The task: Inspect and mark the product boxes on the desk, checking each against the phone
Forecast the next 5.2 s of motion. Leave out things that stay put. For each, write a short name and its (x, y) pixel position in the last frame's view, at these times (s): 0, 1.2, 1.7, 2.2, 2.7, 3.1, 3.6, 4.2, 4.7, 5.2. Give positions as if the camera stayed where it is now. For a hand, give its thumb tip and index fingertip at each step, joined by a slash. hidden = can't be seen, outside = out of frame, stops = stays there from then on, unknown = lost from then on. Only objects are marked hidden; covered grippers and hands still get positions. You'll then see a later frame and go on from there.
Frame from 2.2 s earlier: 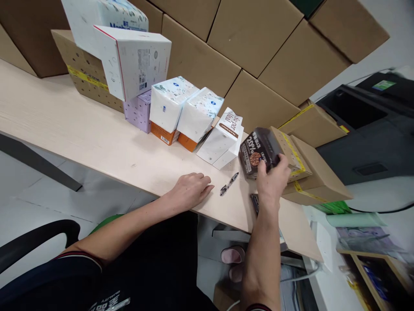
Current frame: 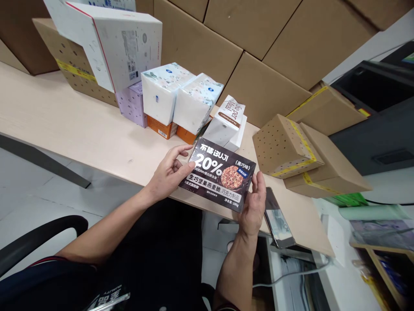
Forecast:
dark brown snack box: (219, 175) (213, 176) (217, 164) stops
black and clear pen: (231, 177) (231, 177) (231, 177) (256, 180) (306, 185) (294, 173) (299, 168) (294, 165) (293, 185) (230, 191)
left hand: (195, 163)/(192, 148) (175, 146)/(191, 144) (179, 151)/(189, 142) (197, 165)/(190, 139) stops
right hand: (253, 192)/(256, 171) (223, 194)/(239, 171) (258, 185)/(255, 173) (242, 183)/(238, 178) (316, 182)/(303, 179) (279, 155)/(280, 160) (275, 151)/(257, 160) (268, 151)/(252, 160) (277, 168)/(271, 164) (241, 185)/(232, 183)

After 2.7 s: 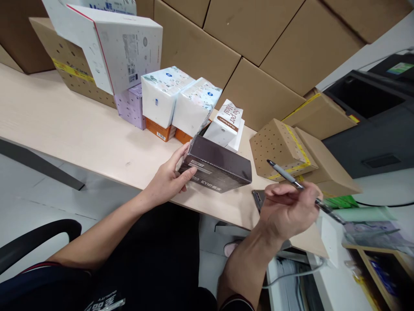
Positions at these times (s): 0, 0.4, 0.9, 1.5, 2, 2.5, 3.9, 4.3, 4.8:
black and clear pen: (303, 190) (291, 179) (296, 174) (291, 170) (290, 189) (228, 194) stops
smartphone in clear case: (259, 200) (259, 200) (259, 200) (259, 200) (259, 200) (259, 200) (272, 222) (248, 200) (246, 197)
right hand: (312, 186)/(299, 183) (277, 160)/(278, 165) (273, 157)/(255, 165) (266, 156)/(250, 164) (274, 172)/(269, 168) (239, 188)/(230, 186) (300, 213)/(262, 193) (273, 192)/(236, 176) (272, 187)/(235, 171)

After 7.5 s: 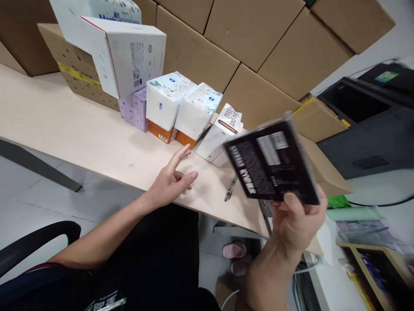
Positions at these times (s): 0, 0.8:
dark brown snack box: (272, 162) (247, 146)
right hand: (281, 191)/(305, 184) (273, 156)/(286, 157)

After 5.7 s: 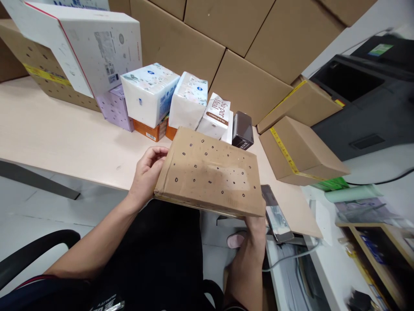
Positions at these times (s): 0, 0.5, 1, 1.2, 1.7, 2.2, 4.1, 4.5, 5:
black and clear pen: hidden hidden hidden (291, 185) (287, 165) (274, 165) hidden hidden hidden
smartphone in clear case: (276, 213) (276, 213) (276, 213) (276, 213) hidden hidden hidden (271, 205) (293, 216)
left hand: (170, 158)/(168, 154) (158, 156)/(158, 152) (158, 162)/(162, 151) (157, 174)/(170, 156) (157, 175)/(178, 162) (159, 175)/(178, 161) (162, 188)/(178, 161) stops

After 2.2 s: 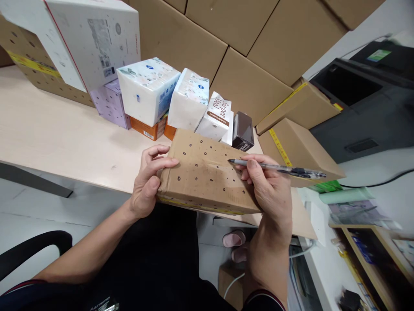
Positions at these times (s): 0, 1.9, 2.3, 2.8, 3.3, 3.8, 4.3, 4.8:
smartphone in clear case: hidden hidden (269, 207) (293, 220) (288, 247) (250, 229) (249, 224) hidden
small dotted cardboard box with yellow tape: (210, 172) (213, 172) (214, 172) (213, 174) (210, 176) (199, 172) stops
left hand: (157, 178)/(177, 163) (160, 192)/(177, 162) (161, 191)/(177, 163) (162, 190)/(179, 162) stops
right hand: (248, 159)/(241, 159) (253, 187)/(253, 178) (261, 211)/(273, 201) (295, 223)/(295, 207) (317, 231)/(258, 213) (274, 206)/(215, 194) (276, 200)/(230, 186) (275, 195)/(235, 179)

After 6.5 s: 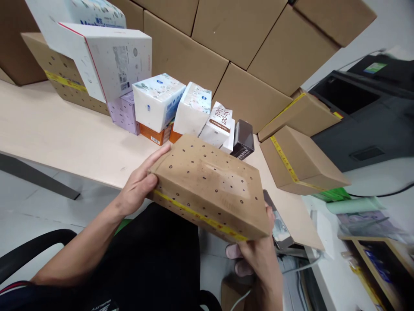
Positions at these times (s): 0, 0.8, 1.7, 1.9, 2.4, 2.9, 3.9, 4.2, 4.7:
dark brown snack box: (243, 139) (243, 139) (243, 139) (243, 139) (247, 144) (255, 190) (216, 184) (219, 177) (219, 176)
small dotted cardboard box with yellow tape: (210, 187) hidden (278, 149) stops
left hand: (155, 177)/(166, 146) (194, 174)/(209, 162) (202, 185)/(208, 178) (204, 186)/(208, 178) (204, 184)/(208, 180) (192, 172)/(198, 162) (186, 175)/(191, 150) (200, 187)/(195, 147) (200, 192)/(195, 148)

